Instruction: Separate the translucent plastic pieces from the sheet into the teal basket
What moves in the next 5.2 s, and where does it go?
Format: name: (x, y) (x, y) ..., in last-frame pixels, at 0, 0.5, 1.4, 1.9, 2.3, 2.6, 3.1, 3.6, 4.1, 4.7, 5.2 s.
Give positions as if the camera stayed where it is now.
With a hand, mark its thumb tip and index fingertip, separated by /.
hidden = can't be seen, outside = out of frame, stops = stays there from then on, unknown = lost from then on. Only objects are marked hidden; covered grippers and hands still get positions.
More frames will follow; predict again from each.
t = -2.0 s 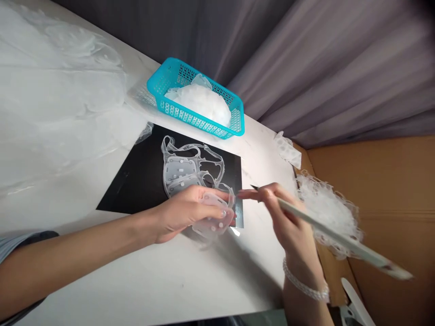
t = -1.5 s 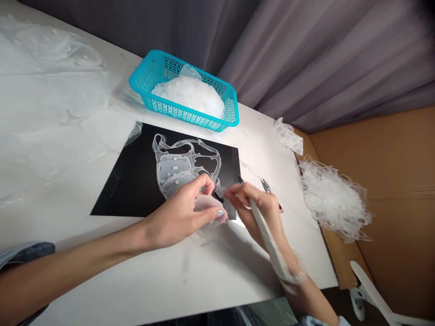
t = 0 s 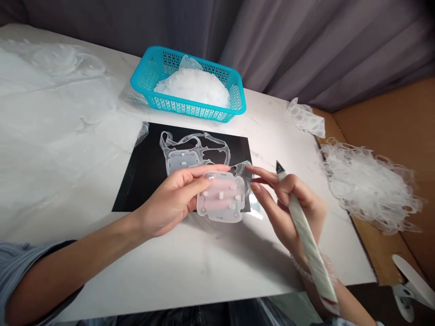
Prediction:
craft knife with white wrapped handle: (306, 237) (284, 249) (310, 218) (295, 131) (260, 123) (274, 180) (285, 161) (271, 202) (259, 212) (258, 230) (244, 237)
translucent plastic sheet frame: (200, 154) (200, 154) (200, 154) (200, 154) (200, 154) (204, 180) (205, 160) (204, 155) stops
translucent plastic piece: (221, 197) (216, 199) (229, 188) hidden hidden hidden hidden hidden hidden hidden hidden
translucent plastic piece: hidden hidden hidden (216, 205) (216, 205) (214, 204) (219, 181) (224, 175) stops
translucent plastic piece: (187, 178) (187, 178) (187, 178) (187, 178) (187, 178) (191, 184) (199, 159) stops
translucent plastic piece: (183, 162) (183, 162) (183, 162) (183, 162) (183, 162) (181, 162) (179, 139) stops
left hand: (218, 174)/(231, 169) (209, 166)/(222, 166) (214, 182)/(219, 198) (192, 151)/(202, 148) (180, 147)/(184, 134) (173, 139)/(176, 146) (159, 119)/(160, 105) (217, 208)/(220, 189) (214, 210)/(219, 191) (215, 211)/(219, 191) (217, 210)/(218, 191)
right hand: (255, 191)/(281, 212) (233, 214)/(261, 233) (249, 184)/(275, 197) (265, 97)/(284, 113) (240, 103)/(253, 110) (240, 168)/(260, 168) (261, 143)/(273, 149) (236, 185)/(228, 178) (224, 191)/(216, 192) (229, 199)/(218, 196) (225, 201)/(213, 194)

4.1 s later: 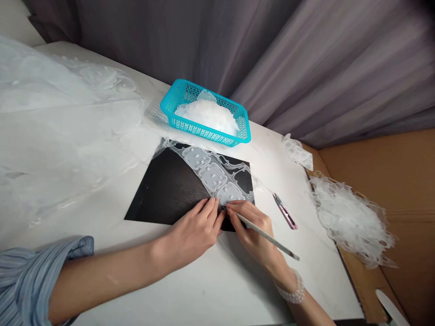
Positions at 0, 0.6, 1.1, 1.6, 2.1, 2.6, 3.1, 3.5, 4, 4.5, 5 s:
craft knife with white wrapped handle: (262, 233) (260, 251) (247, 257) (246, 244) (383, 223) (284, 180) (286, 180) (287, 181) (296, 180) (299, 162) (285, 114)
translucent plastic sheet frame: (214, 175) (215, 175) (215, 173) (214, 171) (224, 185) (223, 206) stops
translucent plastic piece: (231, 194) (231, 194) (231, 194) (231, 192) (322, 192) (225, 182) (225, 183) (224, 179) (217, 182) (220, 169) (211, 110)
translucent plastic piece: (213, 177) (213, 177) (213, 177) (213, 177) (230, 190) (231, 217) stops
translucent plastic piece: (196, 158) (196, 158) (196, 158) (196, 158) (216, 171) hidden hidden hidden hidden hidden (215, 171)
left hand: (216, 228)/(223, 209) (217, 229)/(223, 209) (221, 228)/(221, 209) (215, 230)/(221, 209) (220, 230)/(223, 209) (211, 187)/(220, 193) (208, 186)/(219, 185) (206, 182)/(213, 195) (196, 178)/(209, 168) (192, 169)/(200, 157) (193, 178)/(206, 168)
right hand: (230, 209)/(223, 209) (234, 218)/(224, 213) (229, 220)/(219, 212) (226, 215)/(215, 204) (342, 194)/(346, 190) (260, 173)/(256, 164) (258, 174)/(251, 167) (262, 174)/(251, 168) (267, 177)/(251, 173) (260, 157)/(244, 156) (271, 98)/(256, 105)

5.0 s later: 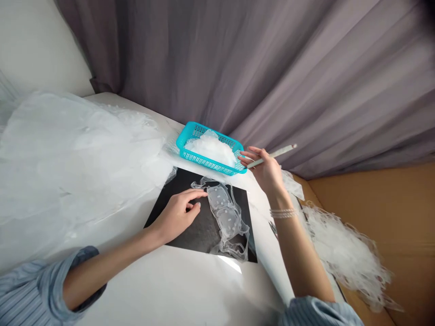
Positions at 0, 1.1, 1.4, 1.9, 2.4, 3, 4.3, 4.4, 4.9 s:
craft knife with white wrapped handle: (272, 156) (236, 227) (289, 228) (244, 215) (236, 216) (239, 225) (335, 226) (312, 215) (266, 202)
translucent plastic sheet frame: (226, 217) (220, 197) (221, 201) (215, 192) (215, 192) (215, 192) (223, 202) (223, 203) (222, 192)
translucent plastic piece: (229, 220) (220, 199) (220, 200) (217, 197) (217, 197) (217, 197) (290, 204) (272, 204) (227, 206)
translucent plastic piece: (219, 197) (207, 182) (208, 184) (207, 184) (207, 184) (207, 184) (218, 194) (218, 194) (216, 190)
left hand: (201, 203)/(211, 195) (203, 207)/(210, 198) (207, 222)/(215, 209) (208, 222)/(213, 207) (208, 223)/(211, 207) (208, 222)/(211, 208) (207, 223)/(212, 208) (211, 217)/(214, 208) (217, 210)/(223, 214)
right hand: (260, 144)/(250, 147) (242, 231)/(238, 228) (266, 220)/(255, 227) (219, 204)/(217, 202) (216, 204)/(212, 207) (218, 211)/(214, 211) (309, 204)/(311, 201) (292, 203)/(293, 197) (251, 195)/(247, 189)

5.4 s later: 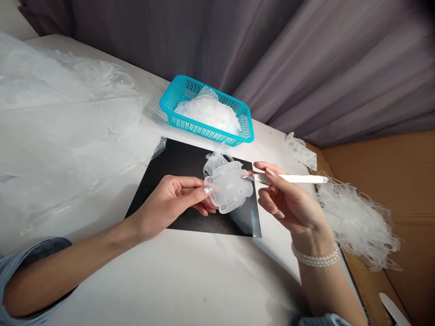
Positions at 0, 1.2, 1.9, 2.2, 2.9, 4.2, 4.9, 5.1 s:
craft knife with white wrapped handle: (287, 178) (314, 175) (310, 115) (272, 184) (264, 186) (250, 210) (246, 213) (234, 223)
translucent plastic sheet frame: (219, 167) (219, 167) (219, 167) (228, 178) (222, 185) (219, 181) (218, 179) (218, 176)
translucent plastic piece: (229, 187) (226, 185) (215, 112) hidden hidden hidden hidden hidden
translucent plastic piece: (215, 164) (215, 164) (215, 164) (218, 167) (211, 175) stops
left hand: (214, 187)/(220, 194) (203, 179)/(209, 161) (194, 170)/(202, 160) (211, 193)/(218, 183) (205, 209)/(210, 190) (207, 212)/(209, 190) (211, 213)/(207, 189) (209, 212)/(204, 192)
right hand: (264, 172)/(256, 166) (281, 170)/(258, 173) (288, 98)/(263, 108) (253, 170)/(223, 174) (233, 173)/(223, 175) (222, 197)/(214, 195) (219, 198)/(210, 195) (215, 202)/(205, 194)

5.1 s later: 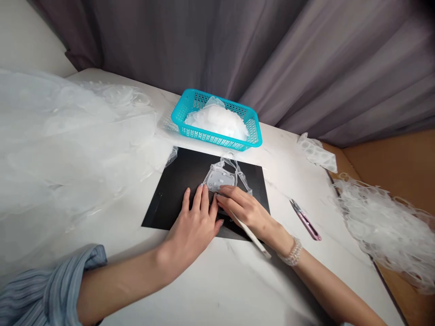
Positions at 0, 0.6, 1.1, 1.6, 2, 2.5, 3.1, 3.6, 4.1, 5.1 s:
craft knife with white wrapped handle: (245, 228) (264, 185) (258, 193) (260, 191) (274, 248) (305, 248) (261, 236) (246, 237) (245, 251) (245, 239)
translucent plastic sheet frame: (227, 181) (229, 192) (227, 195) (227, 195) (227, 187) (235, 187) (228, 193) (222, 192) (224, 193) (228, 189)
translucent plastic piece: (220, 179) (219, 174) (215, 177) (215, 177) (223, 182) (219, 192) (217, 197) (217, 197) (217, 197) (216, 192)
left hand: (220, 217)/(215, 196) (217, 215)/(217, 193) (213, 216)/(216, 194) (209, 215)/(215, 196) (212, 170)/(215, 167) (203, 184)/(198, 186) (205, 234)/(208, 213) (200, 231)/(208, 213) stops
right hand: (225, 207)/(216, 199) (238, 178)/(226, 175) (228, 190)/(217, 186) (232, 192)/(223, 189) (241, 210)/(234, 211) (277, 210)/(277, 225) (224, 212)/(218, 205) (216, 215)/(208, 212) (220, 220)/(210, 221) (212, 210)/(196, 205)

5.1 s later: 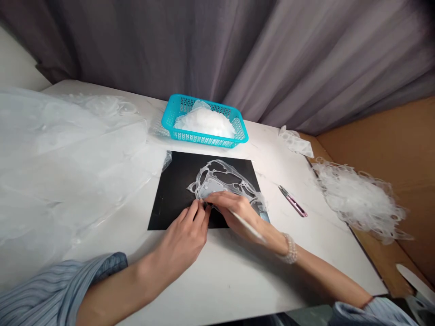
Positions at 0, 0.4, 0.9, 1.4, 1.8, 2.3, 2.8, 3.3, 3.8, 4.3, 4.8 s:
craft knife with white wrapped handle: (245, 224) (307, 170) (310, 233) (232, 187) (236, 175) (256, 174) (255, 169) (256, 168) (265, 175) (267, 174) (255, 170)
translucent plastic sheet frame: (224, 183) (231, 189) (227, 197) stops
translucent plastic piece: (213, 188) (267, 171) (214, 217) (209, 207) (197, 196) (204, 200) (208, 198) (211, 194) (206, 183) (207, 183) (208, 188)
left hand: (201, 226)/(208, 207) (203, 229)/(211, 207) (217, 194)/(230, 206) (220, 207)/(211, 221) (210, 190)/(214, 192) (211, 190)/(216, 180) (206, 185)/(215, 180) (198, 177)/(214, 182) (185, 173)/(205, 176) (199, 189)/(207, 172) (200, 193)/(211, 183)
right hand: (213, 204)/(198, 202) (285, 162)/(285, 157) (289, 216)/(237, 227) (221, 197)/(225, 207) (234, 176)/(234, 181) (219, 193)/(219, 195) (222, 185)/(222, 190) (225, 180)/(226, 185) (231, 184)/(221, 186) (233, 186)/(222, 187) (228, 180)/(225, 178)

